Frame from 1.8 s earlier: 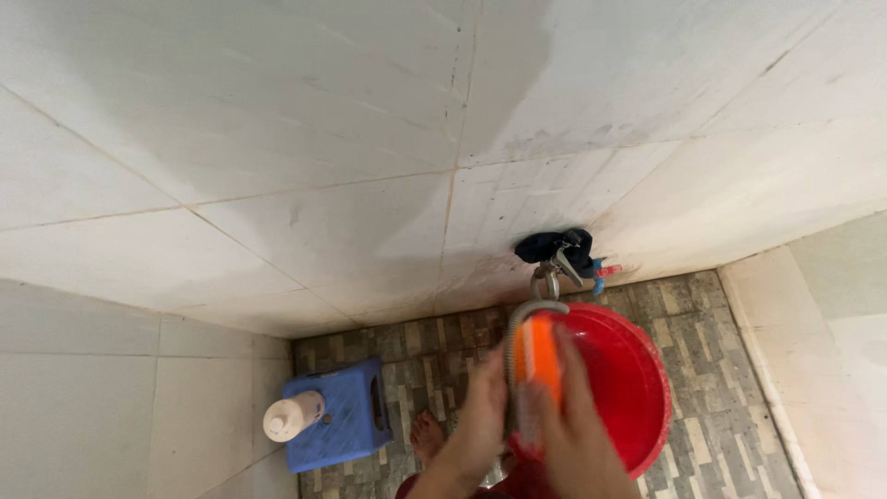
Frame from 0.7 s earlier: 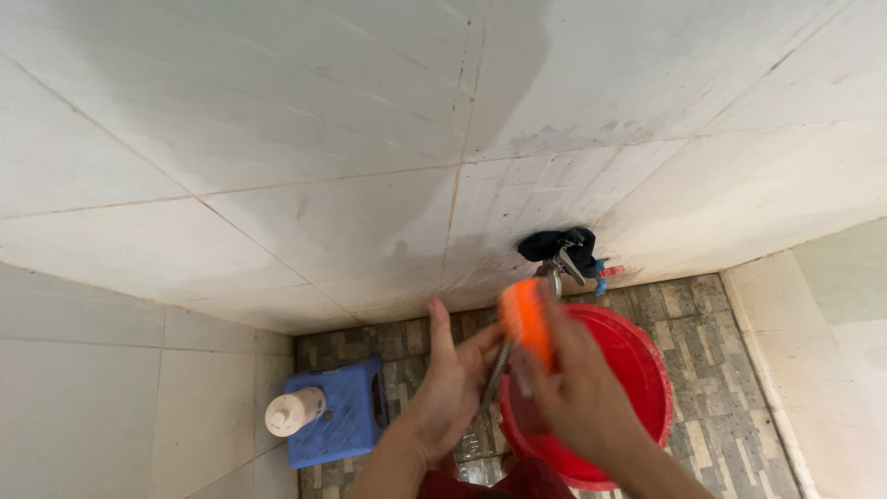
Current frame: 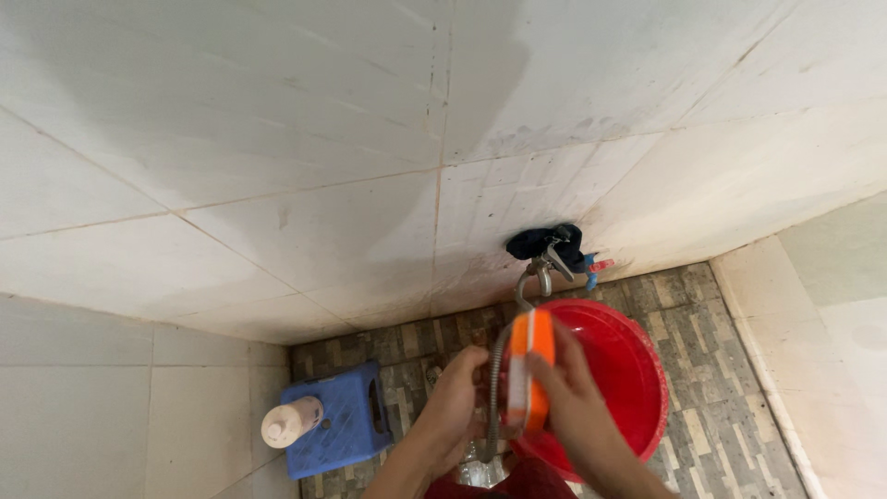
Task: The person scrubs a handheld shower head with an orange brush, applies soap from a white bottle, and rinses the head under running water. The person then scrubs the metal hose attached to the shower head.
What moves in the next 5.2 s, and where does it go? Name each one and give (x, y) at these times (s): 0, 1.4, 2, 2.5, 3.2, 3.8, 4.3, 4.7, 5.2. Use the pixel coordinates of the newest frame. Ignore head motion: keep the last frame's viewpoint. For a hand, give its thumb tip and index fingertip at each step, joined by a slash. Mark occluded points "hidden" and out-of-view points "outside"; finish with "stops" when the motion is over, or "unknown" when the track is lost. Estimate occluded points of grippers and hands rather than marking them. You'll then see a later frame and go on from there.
orange scrub brush: (531, 369) (502, 382) (515, 314) (511, 290) (501, 321) (509, 301) (497, 294) (518, 346) (517, 338)
metal shower hose: (495, 377) (475, 392) (485, 341) (476, 338) (479, 376) (483, 363) (478, 360) (480, 348) (484, 350)
left hand: (479, 358)/(506, 375) (475, 410)/(465, 396) (466, 368)/(458, 363) (457, 370)/(451, 361) (470, 417)/(464, 409) (454, 402)/(463, 414) (456, 408)/(450, 401) (453, 397)/(446, 395) (456, 397)/(457, 404)
right hand: (537, 357)/(549, 329) (498, 378)/(517, 338) (506, 299)/(537, 280) (502, 277)/(510, 283) (484, 312)/(491, 317) (500, 318)/(523, 284) (498, 319)/(487, 281) (526, 336)/(535, 314) (524, 336)/(532, 319)

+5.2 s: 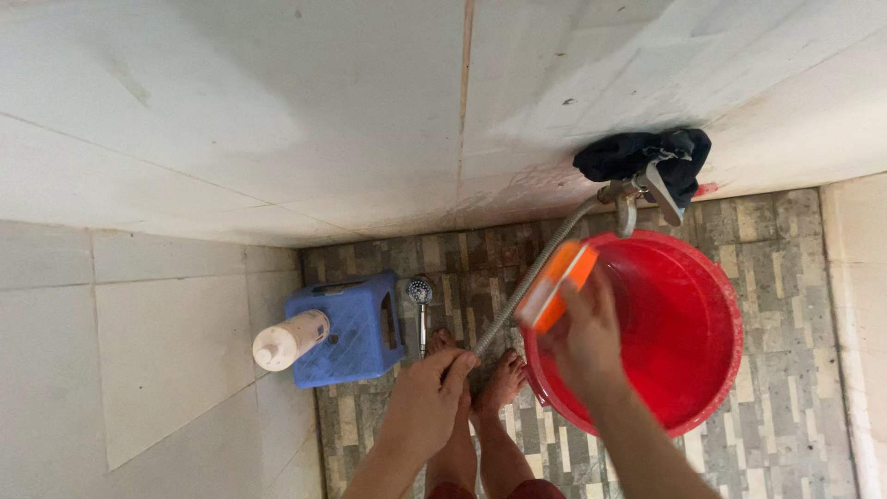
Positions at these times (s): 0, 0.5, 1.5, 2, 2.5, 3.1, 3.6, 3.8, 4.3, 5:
orange scrub brush: (559, 286) (571, 247) (493, 297) (533, 209) (533, 281) (568, 233) (567, 259) (579, 243) (575, 236) (569, 266)
metal shower hose: (514, 301) (516, 299) (536, 262) (495, 303) (490, 313) (502, 316) (507, 301) (515, 299) (519, 304) (529, 301)
left hand: (471, 357)/(470, 361) (477, 366)/(464, 355) (462, 362)/(457, 349) (460, 354)/(451, 345) (464, 358)/(454, 351) (473, 367)/(462, 354) (464, 360)/(462, 362) (466, 366)/(470, 393) (473, 355)/(494, 397) (485, 361)/(485, 390)
right hand: (570, 287)/(581, 262) (567, 243)/(602, 234) (507, 337)/(484, 282) (551, 253)/(530, 190) (514, 287)/(560, 237) (537, 234)/(583, 244) (582, 244)/(568, 244) (604, 235)/(577, 226) (608, 230)/(561, 216) (599, 258)/(568, 262)

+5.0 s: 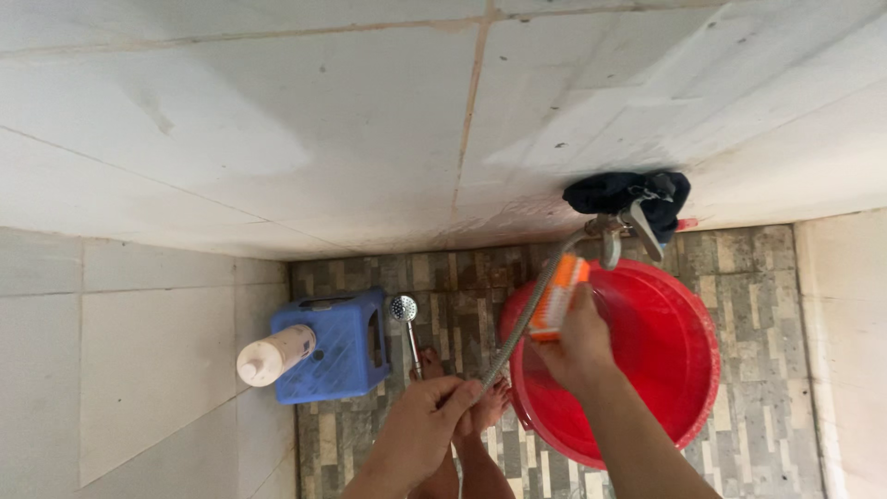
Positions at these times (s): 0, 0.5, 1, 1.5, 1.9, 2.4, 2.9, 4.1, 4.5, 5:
orange scrub brush: (559, 295) (551, 280) (547, 278) (548, 265) (494, 371) (510, 288) (502, 302) (526, 281) (487, 317) (520, 294)
metal shower hose: (518, 330) (499, 344) (500, 351) (506, 343) (532, 300) (466, 335) (462, 337) (472, 332) (456, 356) (468, 340)
left hand: (473, 389)/(473, 418) (471, 399)/(455, 389) (472, 402)/(458, 387) (480, 393)/(467, 382) (466, 399)/(453, 389) (438, 369)/(427, 358) (444, 365)/(431, 356) (447, 371)/(434, 365) (448, 376)/(435, 368) (445, 377)/(435, 372)
right hand: (587, 289)/(558, 291) (543, 256)/(550, 281) (529, 260)/(532, 285) (529, 247)/(543, 267) (476, 363)/(536, 344) (546, 299)/(489, 270) (538, 312)/(476, 287) (554, 277)/(502, 265) (514, 317)/(468, 303) (550, 291)/(498, 280)

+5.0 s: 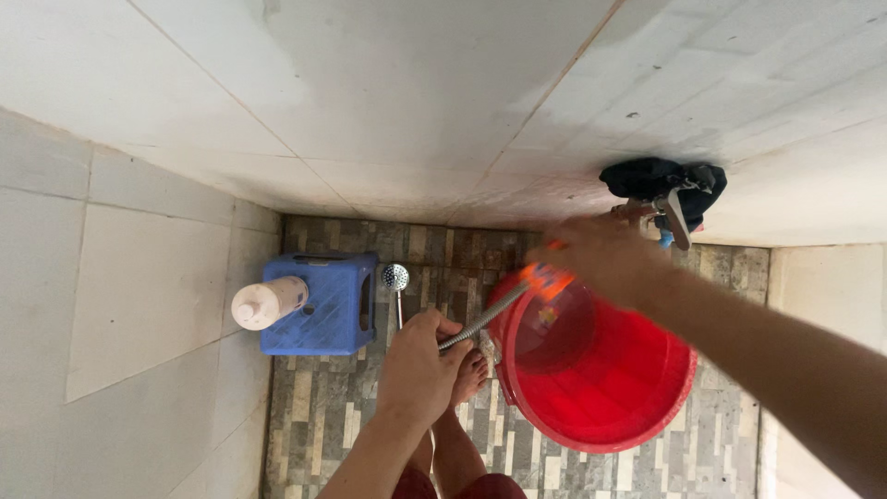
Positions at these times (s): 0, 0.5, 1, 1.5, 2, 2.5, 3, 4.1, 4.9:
orange scrub brush: (549, 274) (557, 270) (579, 262) (577, 293) (540, 285) (566, 299) (550, 298) (550, 286) (508, 321)
metal shower hose: (492, 312) (497, 308) (502, 303) (521, 300) (495, 329) (514, 309) (511, 325) (509, 330) (545, 266)
left hand: (465, 345)/(453, 339) (466, 345)/(452, 335) (469, 340)/(455, 335) (464, 334)/(461, 364) (467, 352)/(461, 367) (467, 358)/(463, 361) (481, 366)/(478, 360) (488, 382)/(470, 380) (476, 364)/(466, 347)
right hand: (580, 275)/(528, 258) (579, 269)/(532, 252) (597, 273)/(552, 242) (590, 276)/(577, 284) (535, 267)/(566, 266) (598, 297)/(562, 277) (545, 282)/(560, 285) (541, 266)/(549, 278) (490, 302)/(500, 310)

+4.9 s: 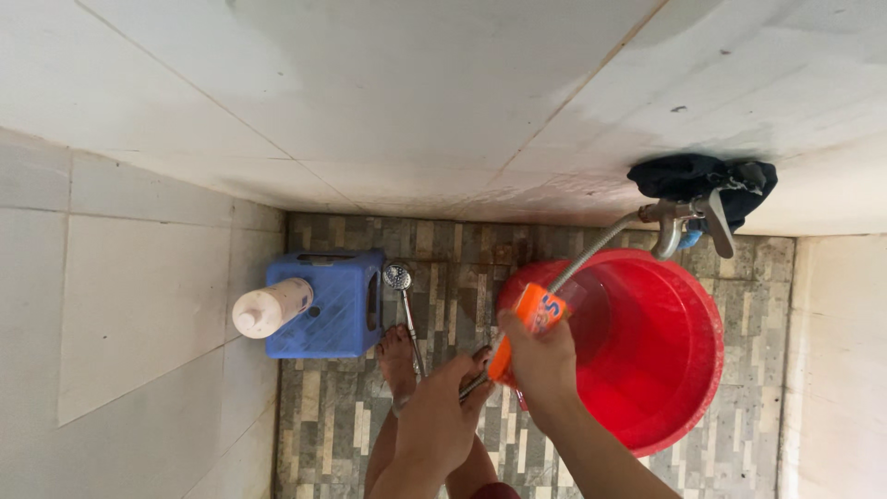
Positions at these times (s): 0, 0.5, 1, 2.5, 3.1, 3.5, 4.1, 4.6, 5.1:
orange scrub brush: (525, 331) (568, 315) (626, 350) (784, 482) (722, 444) (772, 476) (698, 389) outside outside
chrome handheld shower head: (398, 281) (398, 281) (419, 294) hidden (363, 210) (518, 200) (509, 205) (530, 198) (630, 270)
metal shower hose: (565, 274) (507, 332) (535, 353) (608, 406) (581, 376) (672, 465) (749, 264) (660, 359) (645, 414)
left hand: (493, 381)/(482, 362) (455, 382)/(447, 370) (472, 378)/(467, 379) (523, 283)/(486, 277) (469, 273)/(490, 267) (574, 289)/(596, 266) (638, 426)/(633, 356) (525, 219)/(562, 248) (622, 291)/(716, 398)
right hand: (506, 311)/(516, 318) (562, 293)/(562, 298) (654, 310)/(608, 303) outside/(777, 377) (728, 480)/(747, 376) (729, 483)/(810, 302) (756, 339)/(646, 309) outside/(592, 426) outside

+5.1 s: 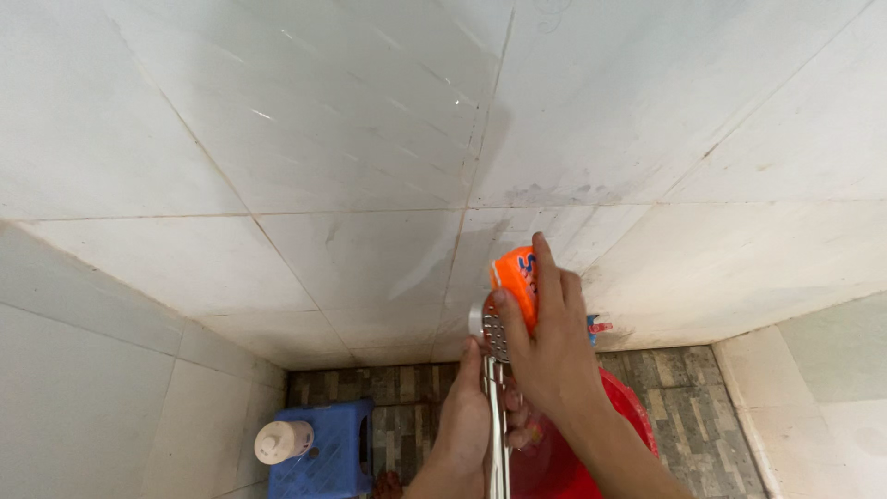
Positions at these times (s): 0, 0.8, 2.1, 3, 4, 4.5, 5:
orange scrub brush: (517, 287) (537, 398) (334, 341) (409, 451) outside outside outside
chrome handheld shower head: (492, 337) (472, 326) (238, 316) (344, 391) (335, 465) (309, 458) (360, 444)
metal shower hose: (512, 408) (499, 459) outside (518, 460) outside outside (456, 486)
white soap bottle: (283, 441) (283, 441) (283, 441) (488, 340) (486, 383) (473, 367) (530, 378)
left hand: (468, 333)/(517, 372) (437, 338)/(486, 392) (287, 348)/(325, 334) (364, 427)/(385, 408) (402, 483)/(377, 458) (373, 473)/(359, 449) (398, 465)/(399, 448)
right hand: (502, 293)/(545, 235) (537, 368)/(531, 339) (371, 260)/(392, 160) (465, 426)/(431, 330) (432, 452)/(435, 422) outside/(441, 371) (467, 455)/(447, 365)

